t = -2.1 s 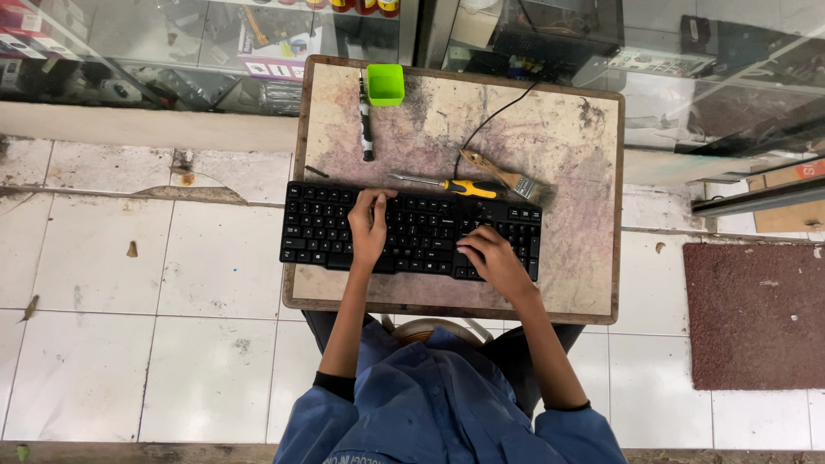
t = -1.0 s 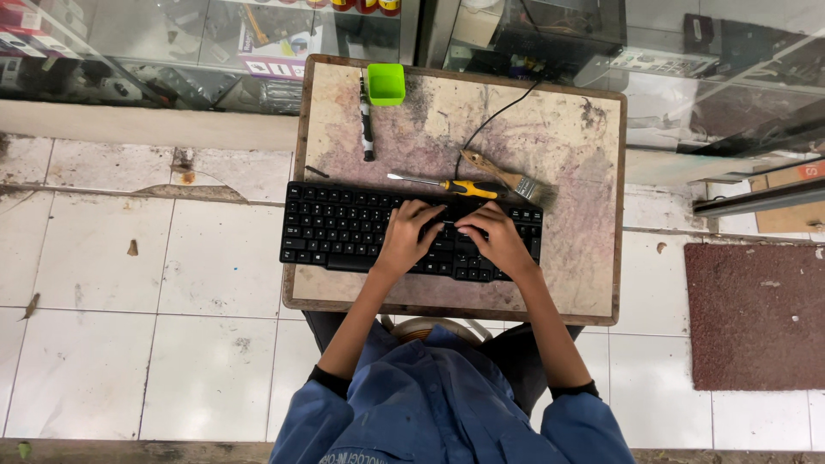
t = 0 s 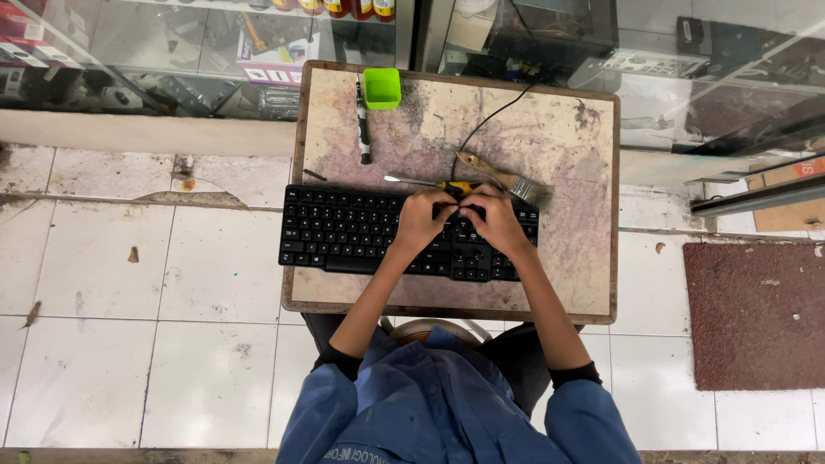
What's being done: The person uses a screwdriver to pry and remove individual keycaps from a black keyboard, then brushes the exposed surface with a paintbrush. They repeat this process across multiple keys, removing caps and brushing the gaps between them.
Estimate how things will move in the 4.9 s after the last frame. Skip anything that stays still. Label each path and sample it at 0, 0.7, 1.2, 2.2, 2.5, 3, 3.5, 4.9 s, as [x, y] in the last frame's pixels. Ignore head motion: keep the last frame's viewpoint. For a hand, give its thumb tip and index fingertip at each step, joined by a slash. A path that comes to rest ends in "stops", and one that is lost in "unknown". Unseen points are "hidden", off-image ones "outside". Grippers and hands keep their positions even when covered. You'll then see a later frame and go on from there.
black keycap: [459, 208] [476, 220] [481, 213] [492, 205] [500, 227] stops
left hand: [454, 206]/[457, 201] [453, 202]/[449, 189] [391, 217]/[395, 207] [391, 225]/[399, 220] [394, 225]/[401, 221] stops
right hand: [463, 206]/[461, 202] [475, 225]/[475, 211] [480, 213]/[477, 209] [491, 216]/[486, 202] [502, 232]/[497, 220] [498, 233]/[496, 225] [497, 234]/[495, 229] [496, 233]/[499, 233]

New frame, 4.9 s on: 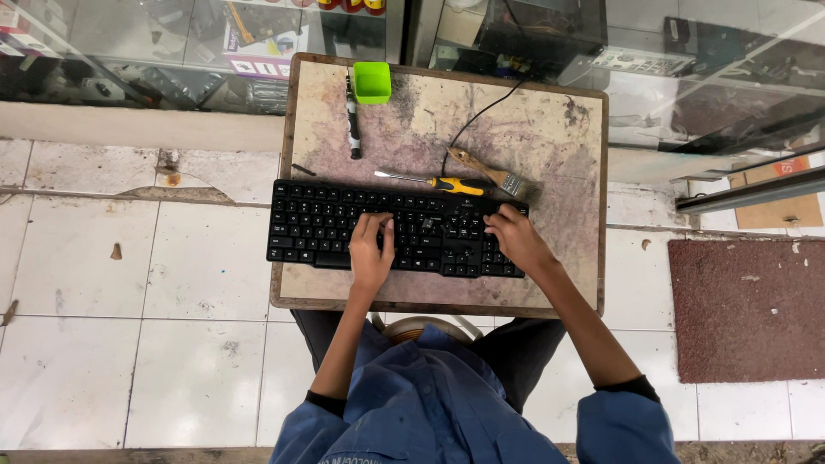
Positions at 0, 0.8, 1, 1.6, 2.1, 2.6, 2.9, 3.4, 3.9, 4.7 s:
black keycap: [487, 226] [488, 226] [487, 226] [511, 217] [500, 219] [488, 224] stops
right hand: [486, 229]/[489, 230] [484, 229]/[490, 229] [483, 228]/[488, 230] [517, 215]/[507, 203] [500, 225]/[498, 211] [487, 227]/[486, 222] stops

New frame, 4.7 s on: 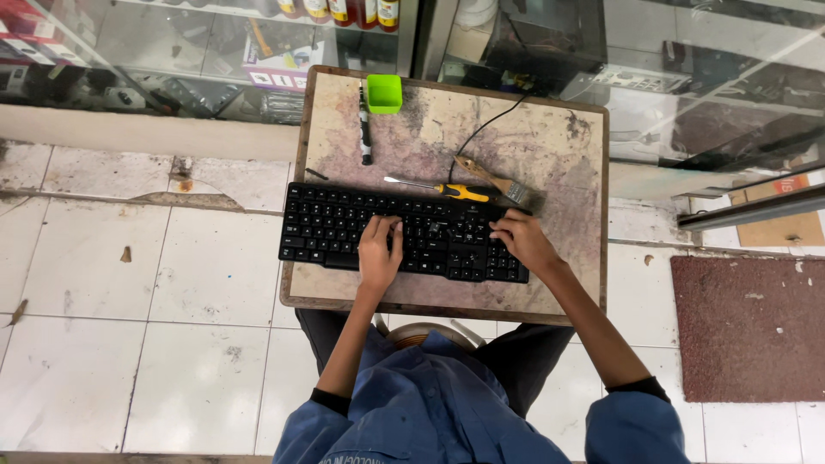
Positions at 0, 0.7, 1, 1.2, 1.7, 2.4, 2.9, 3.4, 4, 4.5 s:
right hand: [490, 235]/[492, 233] [495, 235]/[496, 231] [496, 238]/[498, 233] [494, 238]/[497, 233] [496, 237]/[497, 233] [489, 235]/[496, 238] [500, 235]/[502, 241] [494, 234]/[497, 237] [477, 260]/[471, 249] [475, 247]/[468, 241]

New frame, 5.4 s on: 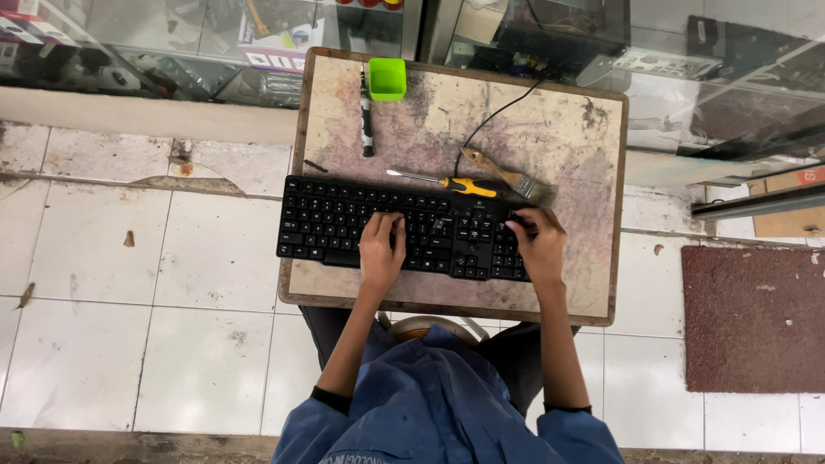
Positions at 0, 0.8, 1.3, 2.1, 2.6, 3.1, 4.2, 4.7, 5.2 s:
black keycap: [513, 218] [525, 229] [534, 229] [534, 230] [534, 231] [533, 232] [532, 231] [532, 226] hidden
right hand: [508, 222]/[518, 216] [524, 230]/[525, 220] [532, 230]/[531, 220] [532, 227]/[535, 229] [522, 230]/[531, 221] [529, 240]/[541, 227] [527, 240]/[538, 222] [530, 231]/[540, 231] [479, 214]/[484, 208]

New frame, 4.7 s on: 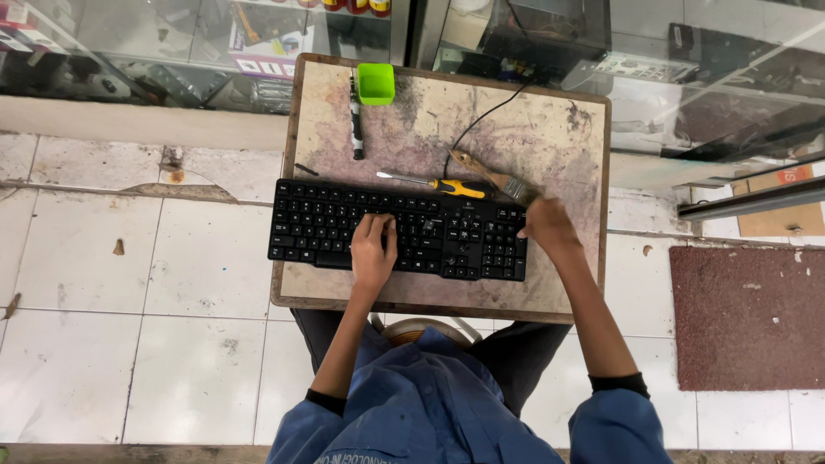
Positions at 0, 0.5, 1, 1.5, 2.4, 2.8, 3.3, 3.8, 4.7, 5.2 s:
black keycap: [465, 215] [472, 214] [519, 225] [518, 230] stops
right hand: [519, 234]/[529, 234] [468, 218]/[473, 212] [513, 232]/[519, 219] [517, 238]/[515, 225] [514, 240]/[515, 238] [511, 239]/[503, 233] [510, 241]/[506, 230] [513, 238]/[509, 231] [515, 239]/[518, 238] [514, 235]/[510, 226]

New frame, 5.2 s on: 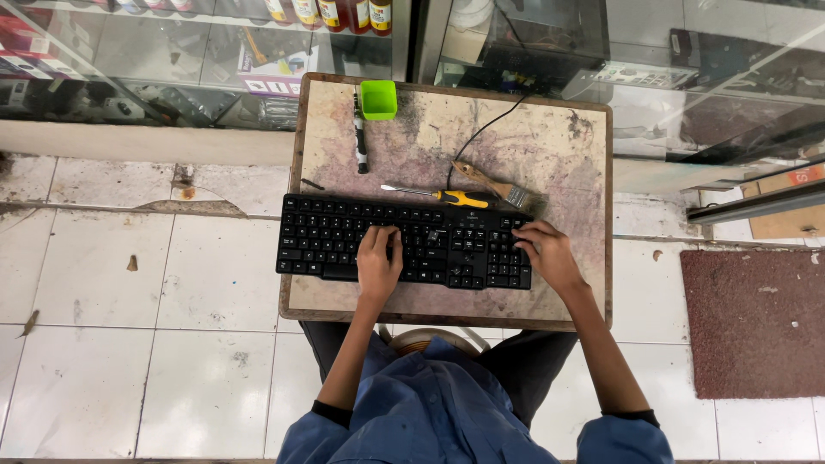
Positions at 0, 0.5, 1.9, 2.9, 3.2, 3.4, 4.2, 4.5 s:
right hand: [517, 240]/[513, 231] [508, 242]/[511, 240] [513, 234]/[517, 229] [528, 230]/[526, 217] [522, 238]/[518, 230] [523, 235]/[520, 229] [517, 241]/[512, 237] [516, 240]/[513, 241]

